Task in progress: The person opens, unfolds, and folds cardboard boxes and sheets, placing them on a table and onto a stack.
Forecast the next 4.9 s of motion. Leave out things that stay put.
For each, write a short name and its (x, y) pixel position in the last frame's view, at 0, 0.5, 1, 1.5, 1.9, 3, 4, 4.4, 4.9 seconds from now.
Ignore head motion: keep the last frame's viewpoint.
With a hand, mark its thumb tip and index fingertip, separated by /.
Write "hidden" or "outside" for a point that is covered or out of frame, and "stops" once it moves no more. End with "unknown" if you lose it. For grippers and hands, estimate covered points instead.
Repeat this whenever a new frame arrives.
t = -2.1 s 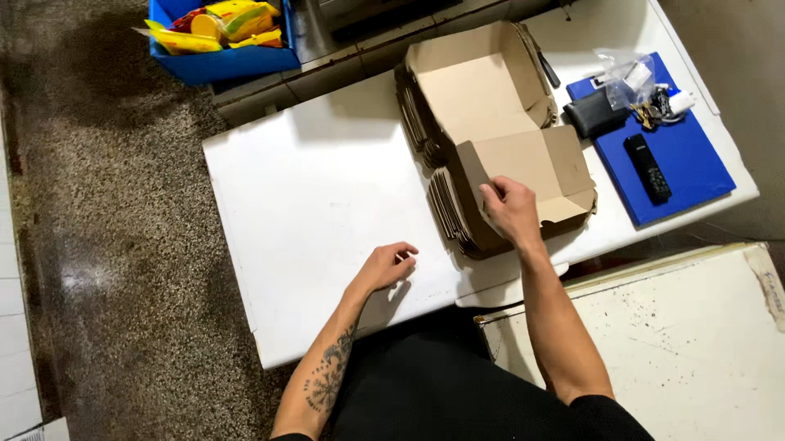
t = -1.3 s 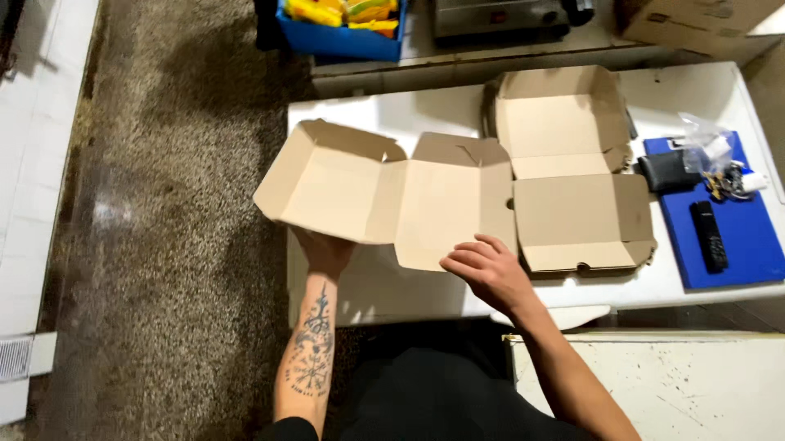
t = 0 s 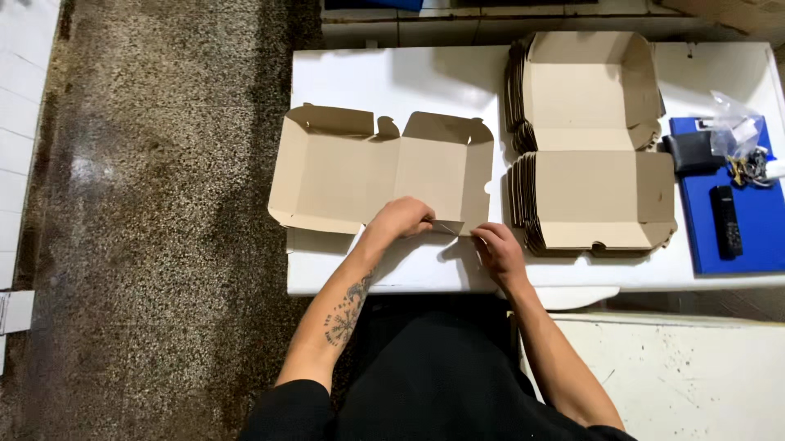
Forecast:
brown cardboard clamshell box: (390, 175) (383, 176) (385, 186) (391, 198) (389, 186) (387, 178) (387, 163) (398, 165) (397, 157)
left hand: (430, 227)/(433, 224) (427, 231)/(446, 219) (428, 260)/(440, 254) (456, 176)/(452, 177) (472, 157)/(445, 170) (467, 173)/(453, 181) (376, 221)/(378, 218) (397, 222)/(402, 212) (364, 228)/(369, 221)
right hand: (473, 237)/(471, 234) (455, 225)/(452, 226) (482, 211)/(487, 204) (490, 184)/(497, 169) (494, 195)/(489, 189) (479, 208)/(484, 197) (439, 211)/(432, 194) (443, 213)/(438, 200) (430, 211)/(426, 201)

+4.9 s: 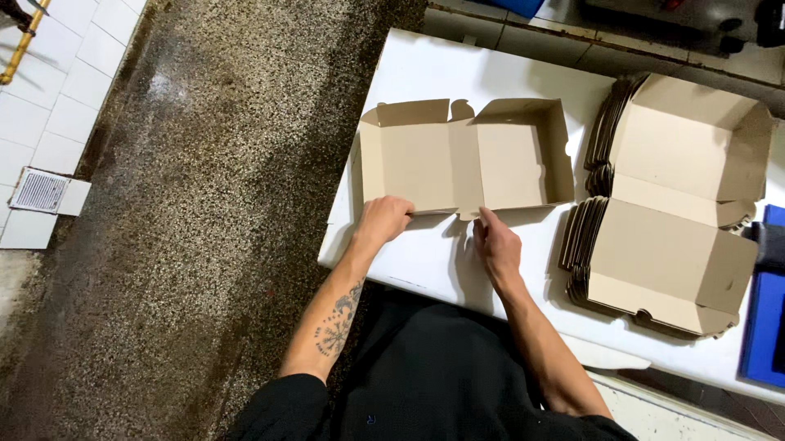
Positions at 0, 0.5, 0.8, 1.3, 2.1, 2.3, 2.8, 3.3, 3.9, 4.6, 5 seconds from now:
brown cardboard clamshell box: (464, 159) (468, 155) (468, 156) (461, 152) (429, 155) (432, 156) (455, 165) (467, 163) (470, 163) (474, 155) (471, 161)
left hand: (409, 219)/(415, 214) (428, 218)/(430, 216) (431, 219)/(434, 216) (436, 220)/(448, 208) (356, 189)/(380, 174) (371, 188)/(387, 181) (434, 214)/(436, 208) (449, 215)/(447, 222) (453, 213)/(452, 213) (439, 203)/(445, 201) (463, 224)/(469, 221)
right hand: (480, 223)/(479, 212) (472, 209)/(471, 202) (474, 209)/(470, 204) (462, 211)/(458, 205) (476, 217)/(469, 203) (428, 250)/(429, 236) (472, 232)/(467, 221) (473, 229)/(468, 222) (473, 233)/(467, 225) (496, 232)/(492, 220) (509, 255)/(510, 243)

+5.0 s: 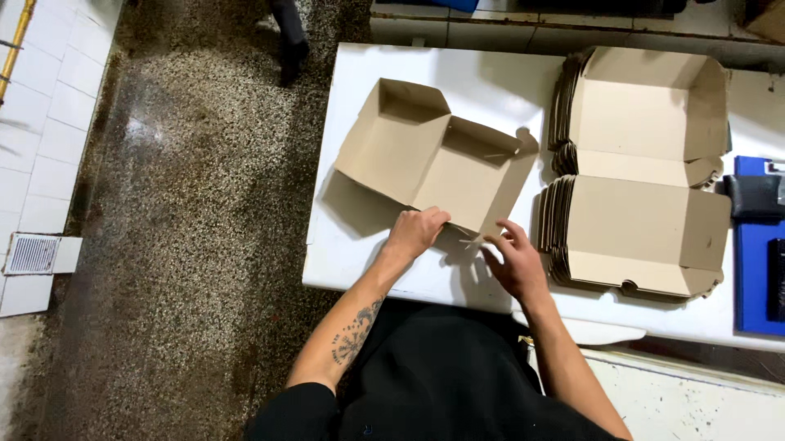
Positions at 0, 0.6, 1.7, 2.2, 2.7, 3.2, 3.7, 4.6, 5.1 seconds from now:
brown cardboard clamshell box: (435, 162) (433, 160) (452, 177) (455, 180) (456, 183) (455, 180) (456, 182) (447, 193) (453, 231)
left hand: (440, 225)/(445, 220) (455, 225)/(459, 225) (429, 228)/(429, 221) (517, 221)/(490, 216) (516, 231)/(490, 214) (518, 229)/(491, 212) (521, 230)/(492, 213) (400, 141)/(392, 137) (388, 226)/(394, 184)
right hand: (487, 249)/(486, 237) (482, 230)/(485, 232) (519, 244)/(525, 239) (502, 254)/(508, 248) (496, 266)/(499, 258) (501, 245)/(501, 247) (507, 267)/(506, 254) (492, 246)/(502, 224) (512, 244)/(512, 208)

